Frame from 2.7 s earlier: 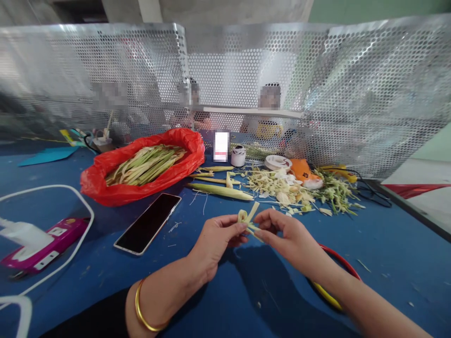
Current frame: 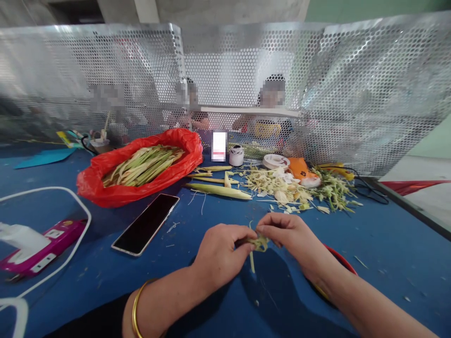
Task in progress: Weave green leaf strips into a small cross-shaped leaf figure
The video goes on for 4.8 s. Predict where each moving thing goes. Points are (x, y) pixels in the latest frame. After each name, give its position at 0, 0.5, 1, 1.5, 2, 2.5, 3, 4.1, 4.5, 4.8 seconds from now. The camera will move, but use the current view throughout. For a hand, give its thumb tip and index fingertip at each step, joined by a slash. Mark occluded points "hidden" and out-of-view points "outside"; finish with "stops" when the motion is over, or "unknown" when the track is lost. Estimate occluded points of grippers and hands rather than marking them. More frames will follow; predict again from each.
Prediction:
woven green leaf figure: (258, 244) (262, 251) (262, 255) (263, 248) (265, 265) (264, 267) (248, 223) (241, 216) (239, 216) (244, 221)
left hand: (253, 246)/(261, 245) (258, 254)/(268, 242) (258, 259)/(274, 256) (258, 252)/(273, 249) (265, 275)/(274, 271) (265, 277)/(269, 278) (252, 231)/(259, 223) (246, 223)/(250, 212) (245, 218)/(248, 212) (253, 227)/(252, 221)
right hand: (255, 228)/(258, 237) (256, 224)/(259, 234) (255, 222)/(258, 233) (255, 221)/(257, 230) (251, 230)/(254, 240) (250, 230)/(252, 239) (269, 213)/(266, 212) (255, 247)/(254, 253) (254, 225)/(258, 224) (252, 229)/(249, 239)

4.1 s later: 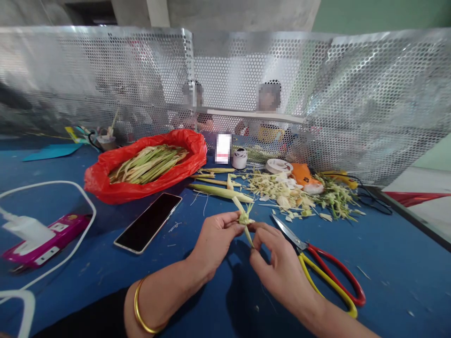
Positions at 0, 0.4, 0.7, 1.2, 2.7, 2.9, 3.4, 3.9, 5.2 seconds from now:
woven green leaf figure: (244, 219) (242, 218) (246, 224) (244, 221) (258, 247) (255, 237) (256, 232) (258, 251) (253, 241)
left hand: (249, 226)/(253, 215) (247, 221)/(250, 216) (256, 230)/(255, 224) (248, 222)/(248, 222) (262, 248)/(261, 257) (254, 233)/(261, 235) (243, 214)/(235, 219) (263, 242)/(264, 245) (260, 228)/(249, 248)
right hand: (257, 250)/(256, 256) (257, 229)/(261, 228) (254, 232)/(251, 242) (257, 231)/(260, 247) (259, 220)/(262, 229) (259, 216)/(256, 222) (258, 221)/(260, 229) (259, 219)/(258, 223) (256, 222)/(260, 235)

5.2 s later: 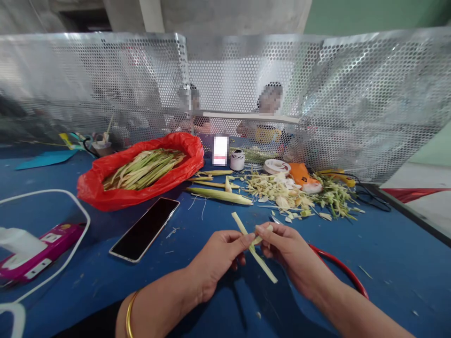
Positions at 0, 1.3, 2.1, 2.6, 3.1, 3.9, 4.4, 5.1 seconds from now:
woven green leaf figure: (252, 245) (248, 230) (244, 230) (241, 223) (247, 233) (250, 242) (255, 253) (258, 260)
left hand: (259, 231)/(249, 253) (256, 231)/(251, 218) (252, 232)/(247, 220) (243, 215)/(247, 220) (256, 232)/(251, 232) (259, 233)/(259, 246) (261, 249)/(257, 258) (266, 257)/(254, 273)
right hand: (256, 225)/(260, 239) (241, 246)/(240, 253) (245, 253)/(257, 272) (258, 238)/(261, 242) (255, 238)/(261, 257) (255, 226)/(259, 241) (256, 232)/(255, 235) (258, 234)/(257, 240)

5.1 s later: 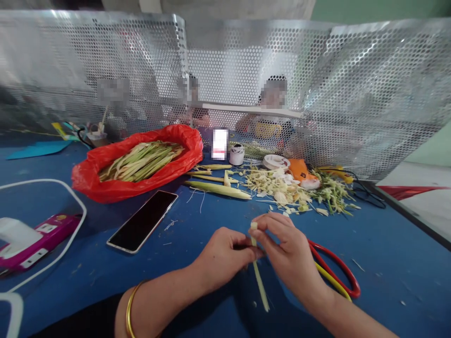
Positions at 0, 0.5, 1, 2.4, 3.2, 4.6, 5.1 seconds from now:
woven green leaf figure: (254, 252) (254, 245) (238, 222) (241, 219) (258, 240) (250, 239) (249, 246)
left hand: (262, 249)/(250, 264) (262, 240)/(260, 251) (236, 213)/(247, 217) (248, 219)/(249, 219) (252, 248)/(269, 250) (249, 218)/(251, 219) (251, 225)/(246, 230)
right hand: (255, 227)/(254, 233) (254, 219)/(256, 232) (247, 229)/(248, 243) (255, 223)/(255, 235) (259, 219)/(258, 225) (256, 224)/(257, 230) (252, 228)/(251, 236)

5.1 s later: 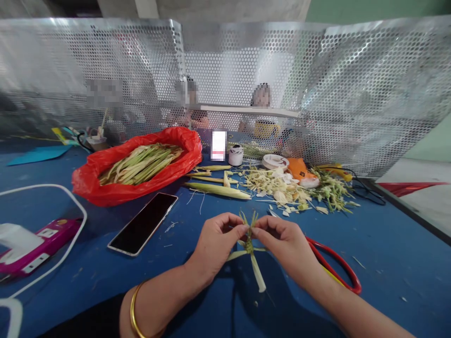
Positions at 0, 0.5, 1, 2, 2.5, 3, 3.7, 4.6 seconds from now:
woven green leaf figure: (249, 246) (250, 246) (248, 251) (249, 250) (249, 251) (249, 253) (248, 255) (252, 247)
right hand: (252, 228)/(252, 236) (253, 230)/(251, 235) (252, 232)/(250, 241) (247, 233)/(256, 244) (246, 233)/(252, 243) (248, 235)/(253, 246) (244, 239)/(246, 241) (247, 230)/(254, 241)

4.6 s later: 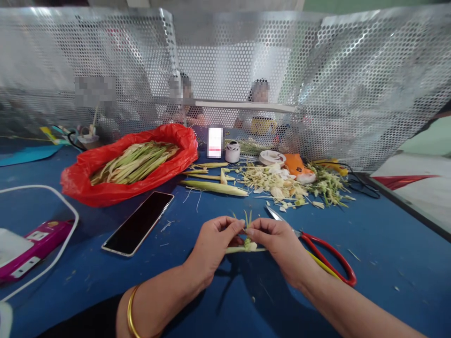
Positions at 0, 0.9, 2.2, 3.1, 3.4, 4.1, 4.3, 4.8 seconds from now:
woven green leaf figure: (249, 244) (258, 240) (254, 247) (255, 244) (256, 240) (253, 237) (244, 218) (241, 222)
left hand: (249, 220)/(246, 229) (255, 248)/(266, 244) (246, 246)/(257, 254) (248, 249)/(260, 254) (251, 243)/(259, 247) (251, 239)/(256, 243) (244, 213)/(251, 220) (246, 216)/(249, 217)
right hand: (244, 227)/(250, 237) (248, 222)/(255, 232) (248, 224)/(255, 232) (245, 224)/(253, 233) (246, 220)/(253, 231) (246, 219)/(252, 230) (264, 202)/(256, 209) (254, 218)/(252, 210)

